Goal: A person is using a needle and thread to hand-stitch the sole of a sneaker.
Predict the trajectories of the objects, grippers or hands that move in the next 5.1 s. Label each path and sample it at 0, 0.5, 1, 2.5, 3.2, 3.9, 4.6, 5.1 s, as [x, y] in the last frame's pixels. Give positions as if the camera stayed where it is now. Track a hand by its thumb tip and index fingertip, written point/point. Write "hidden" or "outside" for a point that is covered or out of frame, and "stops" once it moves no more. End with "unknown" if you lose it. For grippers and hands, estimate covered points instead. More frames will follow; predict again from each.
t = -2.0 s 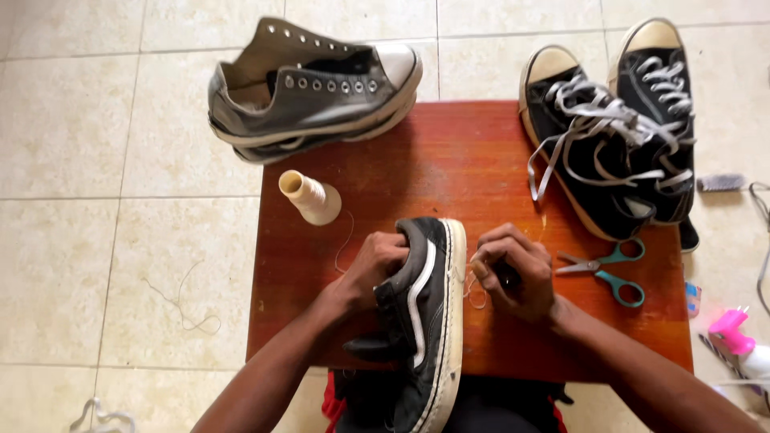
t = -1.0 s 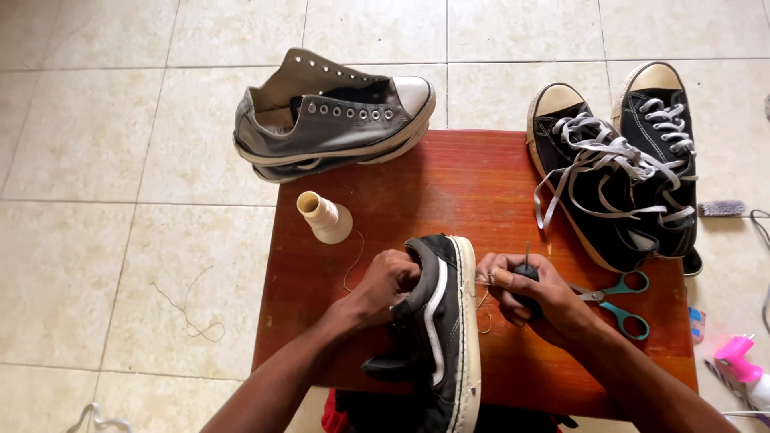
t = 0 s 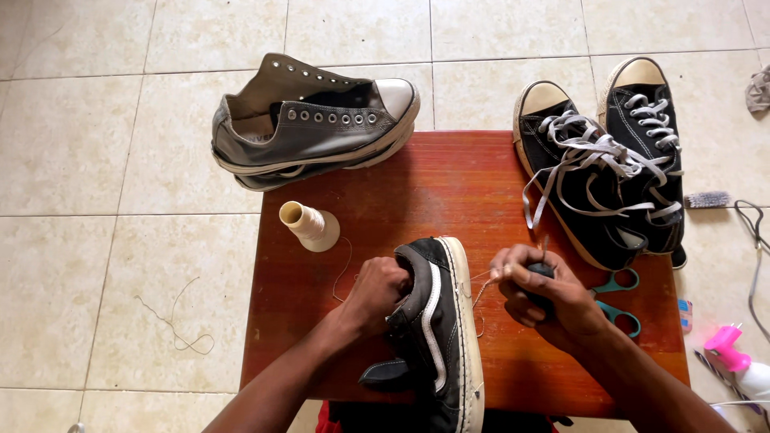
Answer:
black sneaker with white side stripe: [440, 333] [447, 333] [445, 334] [439, 334] [437, 334] [463, 333] [472, 343] [459, 342]
black-handled stitching awl: [540, 274] [537, 280] [518, 288] [567, 262] [537, 271] [564, 266] [546, 284] [539, 333]
cream sewing thread: [482, 284] [484, 286] [476, 263] [501, 247] [479, 272] [505, 282] [509, 310] [353, 288]
left hand: [410, 296]/[387, 292] [413, 292]/[386, 284] [410, 290]/[384, 287] [406, 287]/[379, 283] [404, 286]/[376, 282] [389, 271]/[351, 307] [420, 299]/[416, 288] [454, 323]/[432, 325]
right hand: [513, 270]/[507, 280] [507, 285]/[482, 274] [485, 269]/[480, 246] [531, 237]/[534, 221] [497, 274]/[502, 282] [534, 258]/[530, 273] [514, 276]/[514, 291] [517, 342]/[507, 346]

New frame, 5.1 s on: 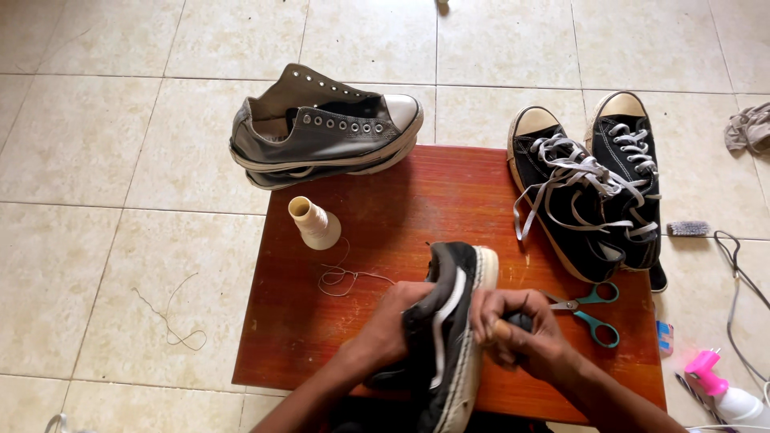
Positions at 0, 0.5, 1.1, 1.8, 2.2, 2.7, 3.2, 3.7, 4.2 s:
black sneaker with white side stripe: [448, 337] [419, 347] [414, 349] [419, 345] [419, 344] [418, 343] [412, 345] [412, 349] [422, 341]
black-handled stitching awl: [520, 322] [519, 299] [510, 301] [493, 312] [488, 308] [488, 307] [460, 296] [453, 296] [474, 306]
cream sewing thread: [351, 278] [462, 312] [457, 312] [459, 308] [459, 308] [459, 308] [459, 308] [459, 308] [338, 280]
left hand: [444, 319]/[423, 319] [417, 324]/[393, 330] [407, 314]/[387, 317] [426, 329]/[427, 311] [420, 326]/[417, 317] [422, 324]/[418, 316] [428, 314]/[420, 312] [420, 320]/[412, 317] [387, 312]/[395, 309]
right hand: [500, 328]/[491, 335] [499, 301]/[496, 312] [488, 302]/[487, 313] [474, 313]/[446, 285] [471, 311]/[460, 302] [470, 310]/[462, 302] [454, 305]/[466, 299] [444, 307]/[448, 296] [460, 311]/[464, 308]

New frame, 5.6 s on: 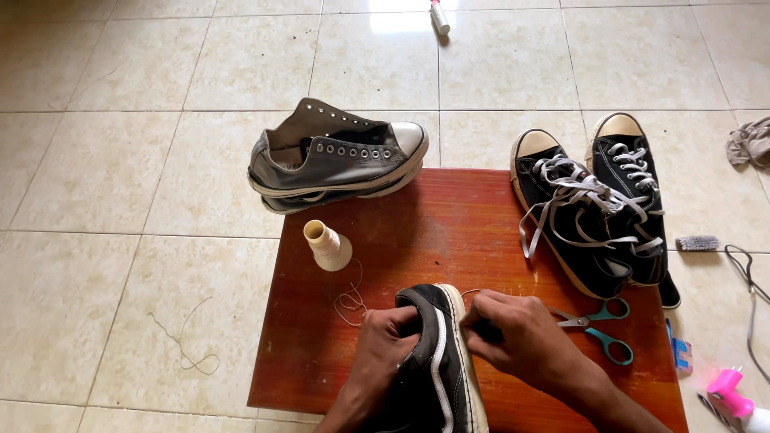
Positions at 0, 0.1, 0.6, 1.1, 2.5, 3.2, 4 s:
black-handled stitching awl: [487, 330] [488, 330] [486, 332] [476, 327] [503, 323] [528, 306] [531, 320]
cream sewing thread: [353, 306] [352, 305] [353, 306] [354, 306] [464, 328] [474, 322] [481, 328]
left hand: [429, 334]/[412, 344] [430, 334]/[416, 343] [425, 346]/[411, 341] [421, 351]/[401, 352] [427, 340]/[412, 350] [424, 337]/[407, 351] [421, 343]/[400, 352]
right hand: [471, 336]/[474, 330] [474, 336]/[476, 330] [472, 330]/[481, 331] [461, 331]/[482, 312] [468, 331]/[479, 339] [509, 309]/[505, 320] [496, 328]/[475, 278]

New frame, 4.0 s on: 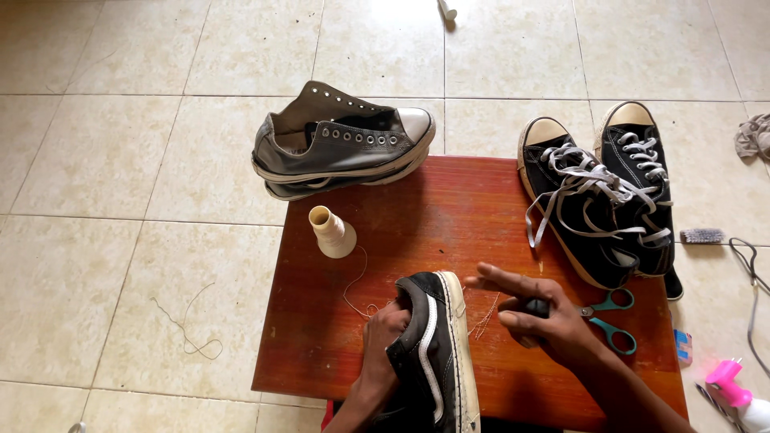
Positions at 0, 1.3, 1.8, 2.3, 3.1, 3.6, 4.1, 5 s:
black-handled stitching awl: [535, 308] [553, 300] [536, 253] [496, 295] [534, 292] [533, 308] [537, 301] [544, 298]
cream sewing thread: [485, 316] [484, 313] [481, 278] [467, 300] [486, 312] [391, 294] [402, 279] [481, 311]
left hand: [423, 331]/[402, 340] [422, 328]/[405, 339] [421, 329]/[403, 339] [413, 330]/[395, 336] [389, 297]/[373, 323] [366, 294]/[348, 296] [408, 291]/[398, 299] [435, 323]/[429, 321]
right hand: [500, 316]/[479, 266] [522, 299]/[533, 321] [499, 250]/[507, 246] [459, 302]/[460, 299] [502, 308]/[512, 316] [488, 314]/[490, 326] [492, 304]/[486, 312] [504, 301]/[505, 313]

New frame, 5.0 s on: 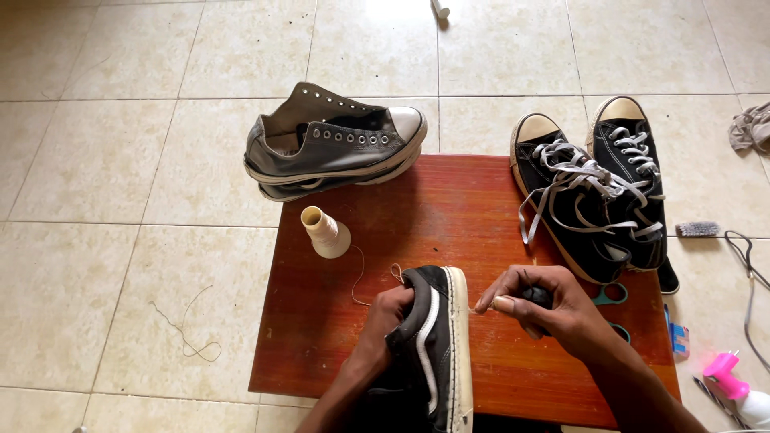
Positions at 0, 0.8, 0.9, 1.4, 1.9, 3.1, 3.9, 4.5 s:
black-handled stitching awl: [537, 297] [532, 294] [531, 294] [534, 277] [510, 305] [501, 306] [481, 305] [474, 302]
left hand: [430, 324]/[425, 321] [423, 320]/[409, 321] [424, 317]/[407, 319] [426, 316]/[411, 319] [437, 324]/[437, 317] [440, 322]/[431, 322] [443, 317]/[429, 325] [445, 313]/[427, 324]
right hand: [496, 301]/[498, 313] [491, 300]/[490, 313] [491, 298]/[484, 309] [497, 272]/[489, 284] [481, 311]/[473, 301] [484, 312]/[491, 308] [469, 310]/[476, 306] [468, 312]/[475, 305]

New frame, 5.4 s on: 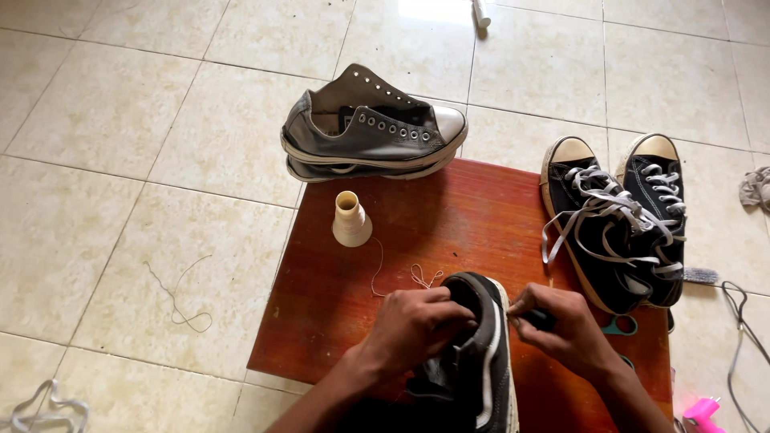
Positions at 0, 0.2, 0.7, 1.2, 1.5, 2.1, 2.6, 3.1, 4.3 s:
black sneaker with white side stripe: [476, 354] [486, 356] [497, 354] [455, 344] [459, 341] [469, 334] [452, 323] [460, 330] [447, 349]
black-handled stitching awl: [538, 318] [541, 323] [543, 323] [522, 314] [518, 331] [505, 329] [504, 325] [499, 324] [508, 319]
cream sewing thread: [421, 278] [426, 288] [430, 297] [383, 255] [396, 285] [408, 279] [392, 271] [403, 285] [491, 303]
left hand: [471, 325]/[472, 320] [495, 344]/[488, 346] [529, 371]/[483, 357] [446, 286]/[445, 289] [435, 359]/[436, 361] [426, 344]/[425, 341] [444, 314]/[436, 322] [482, 339]/[485, 310] [446, 333]/[450, 325]
right hand: [519, 322]/[514, 318] [520, 325]/[524, 323] [521, 320]/[529, 327] [493, 310]/[499, 317] [490, 334]/[503, 334] [485, 329]/[493, 327] [486, 326]/[497, 323] [484, 324]/[499, 323] [476, 315]/[524, 313]

